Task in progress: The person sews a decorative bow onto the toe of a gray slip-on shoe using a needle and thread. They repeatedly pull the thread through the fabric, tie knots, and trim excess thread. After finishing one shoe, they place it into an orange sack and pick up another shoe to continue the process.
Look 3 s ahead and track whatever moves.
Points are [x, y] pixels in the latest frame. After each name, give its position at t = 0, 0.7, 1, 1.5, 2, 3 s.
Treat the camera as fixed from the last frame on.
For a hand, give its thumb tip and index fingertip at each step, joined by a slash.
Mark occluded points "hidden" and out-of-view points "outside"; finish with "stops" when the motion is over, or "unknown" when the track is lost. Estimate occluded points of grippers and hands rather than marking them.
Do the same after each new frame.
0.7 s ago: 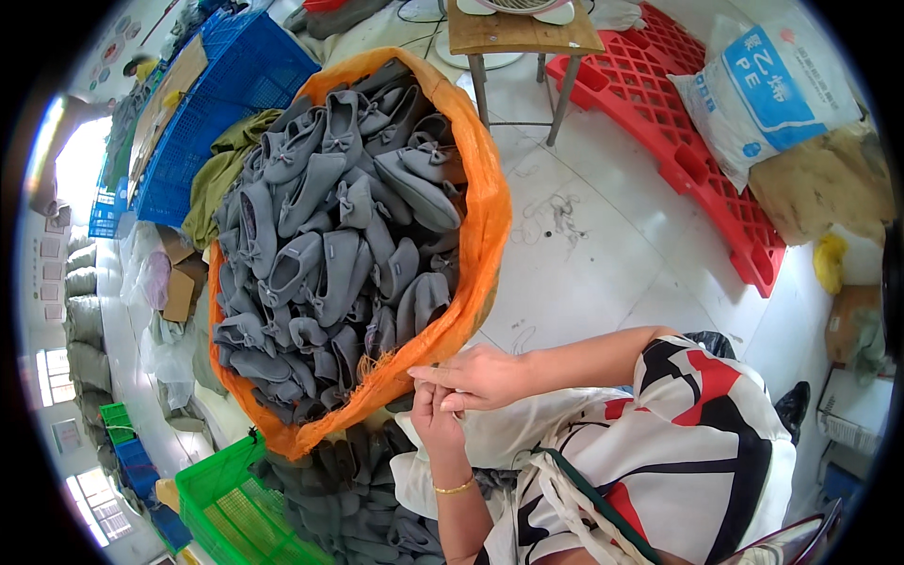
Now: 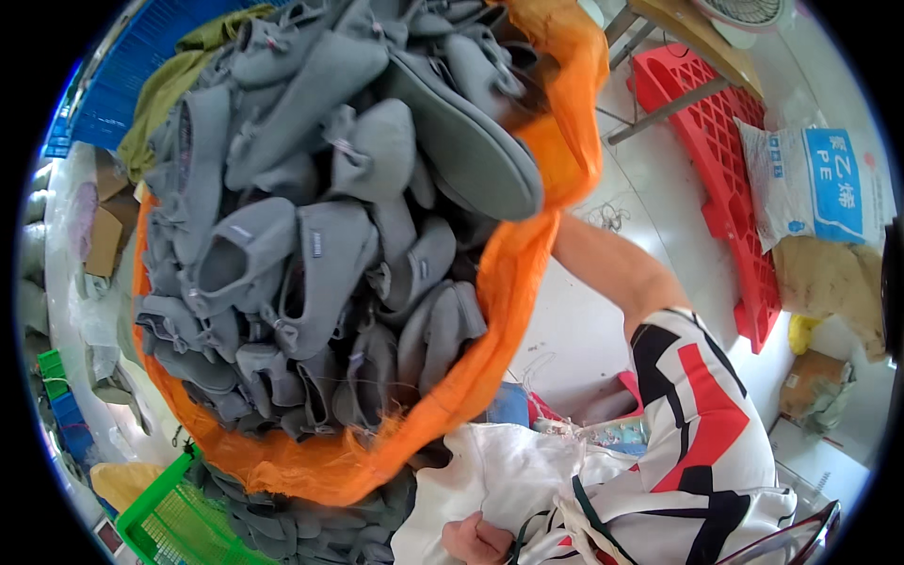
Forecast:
wooden stool with metal legs: [695, 42] [695, 42] [688, 14] [683, 35] [696, 87] hidden
needle and thread: [482, 497] [457, 479] [455, 470] [461, 470] [465, 475] outside
left hand: [481, 514]/[477, 508] [467, 512]/[462, 508] [465, 506]/[456, 499] [460, 503]/[462, 501] [466, 507]/[465, 502] outside
right hand: [501, 171]/[497, 174] [632, 94]/[632, 98] [685, 37]/[674, 32] [700, 47]/[679, 50] [709, 97]/[684, 96] outside

